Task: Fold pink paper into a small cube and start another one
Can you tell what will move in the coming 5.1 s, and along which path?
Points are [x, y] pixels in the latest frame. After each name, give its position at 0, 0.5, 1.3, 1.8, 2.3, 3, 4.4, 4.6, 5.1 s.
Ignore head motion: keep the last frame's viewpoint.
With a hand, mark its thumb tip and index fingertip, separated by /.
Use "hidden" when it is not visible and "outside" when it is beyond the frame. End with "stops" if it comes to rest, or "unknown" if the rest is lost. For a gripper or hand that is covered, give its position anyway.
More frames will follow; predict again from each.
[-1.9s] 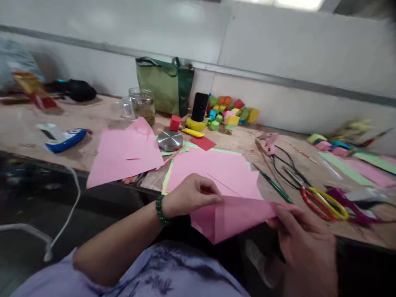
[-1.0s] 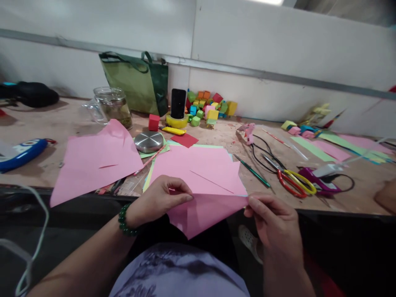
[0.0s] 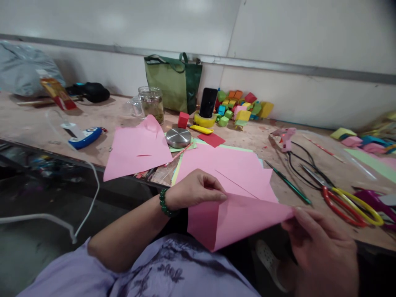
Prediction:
pink paper sheet: [234, 219] [218, 194] [213, 168] [214, 179] [219, 182] [216, 177] [219, 172] [219, 173] [224, 178]
left hand: [228, 199]/[225, 200] [218, 175]/[217, 177] [209, 162]/[210, 163] [218, 166]/[218, 168] [227, 169]/[226, 169] [226, 167]/[234, 168] [244, 233]/[238, 193] [241, 229]/[238, 191] [228, 225]/[221, 188]
right hand: [290, 208]/[294, 210] [272, 191]/[275, 193] [251, 177]/[240, 173] [247, 178]/[234, 176] [238, 168]/[239, 176] [233, 170]/[234, 176] [257, 175]/[242, 175] [249, 196]/[237, 190] [254, 198]/[239, 192]

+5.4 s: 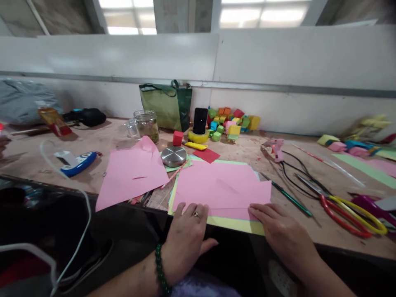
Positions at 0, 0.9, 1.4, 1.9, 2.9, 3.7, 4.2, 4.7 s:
pink paper sheet: [222, 196] [219, 194] [229, 193] [238, 198] [219, 172] [236, 184] [222, 200] [221, 194]
left hand: [217, 241]/[210, 209] [211, 238]/[211, 207] [210, 194]/[209, 195] [214, 193]/[212, 198] [219, 188]/[219, 198] [212, 186]/[223, 182] [200, 209]/[209, 212] [204, 196]/[197, 204]
right hand: [266, 218]/[247, 210] [222, 186]/[232, 189] [246, 203]/[254, 207] [253, 201]/[264, 213] [245, 213]/[249, 225] [257, 201]/[251, 193] [252, 222]/[236, 210] [237, 199]/[240, 191]

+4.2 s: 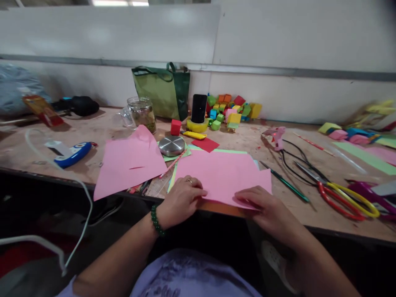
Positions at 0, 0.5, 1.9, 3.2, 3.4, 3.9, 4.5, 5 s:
left hand: [199, 197]/[208, 199] [203, 185]/[196, 192] stops
right hand: [250, 208]/[235, 198] [236, 186]/[239, 180] [237, 188]/[237, 177] [238, 187]/[239, 176] [238, 186]/[239, 177] [238, 186]/[241, 181] [241, 190]/[241, 177] [240, 190]/[241, 176]

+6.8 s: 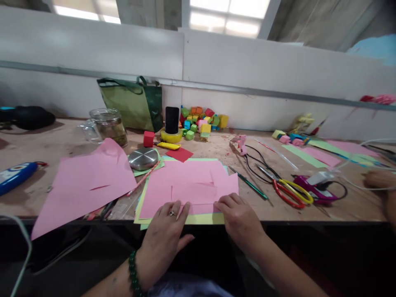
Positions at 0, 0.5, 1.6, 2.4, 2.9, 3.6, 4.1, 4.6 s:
pink paper sheet: [194, 194] [194, 193] [201, 207] [200, 221] [200, 218] [198, 213] [200, 206] [200, 207]
green craft knife: [250, 186] [250, 186] [248, 204] [235, 214] [234, 215] [232, 227] stops
left hand: [187, 232]/[190, 203] [184, 233]/[190, 206] [201, 197]/[202, 183] [202, 210]/[200, 201] [201, 209]/[193, 200] [204, 232]/[205, 197] [208, 216]/[211, 194] [207, 216]/[210, 195]
right hand: [223, 209]/[213, 207] [229, 213]/[214, 209] [266, 222]/[260, 213] [254, 231]/[248, 225] [252, 232]/[247, 226] [248, 237]/[241, 233] [243, 230]/[241, 229] [243, 229]/[242, 230]

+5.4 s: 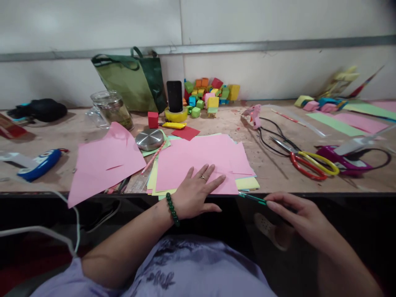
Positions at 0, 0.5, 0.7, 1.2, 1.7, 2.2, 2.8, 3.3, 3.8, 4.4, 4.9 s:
green craft knife: [254, 198] [254, 199] [256, 201] [251, 201] [244, 200] [240, 198] [240, 200] [230, 198] [243, 208] [261, 188] [242, 200]
right hand: [268, 203]/[265, 204] [268, 203]/[266, 205] [268, 203]/[266, 206] [267, 203]/[264, 206] [258, 203]/[256, 204] [255, 203]/[252, 203] [251, 203]/[251, 203] [246, 202]/[245, 203] [264, 212]/[264, 212] [278, 201]/[278, 199] [257, 207]/[255, 205]

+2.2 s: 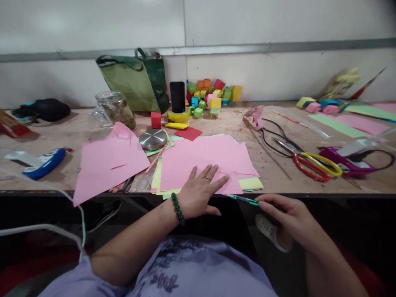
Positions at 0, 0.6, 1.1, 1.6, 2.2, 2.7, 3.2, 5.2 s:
pink paper sheet: [224, 185] [218, 184] [217, 183] [216, 183] [217, 183] [217, 180] [219, 183] [218, 184]
green craft knife: [244, 199] [244, 200] [234, 198] [247, 208] [265, 189] [246, 200] [234, 200] [230, 223]
left hand: [221, 215]/[228, 176] [198, 214]/[212, 174] unknown
right hand: [259, 204]/[256, 204] [256, 203]/[255, 204] [250, 202]/[249, 203] [269, 212]/[268, 212] [282, 201]/[281, 200] [261, 207]/[259, 205] [243, 204]/[243, 204] [255, 213]/[251, 213]

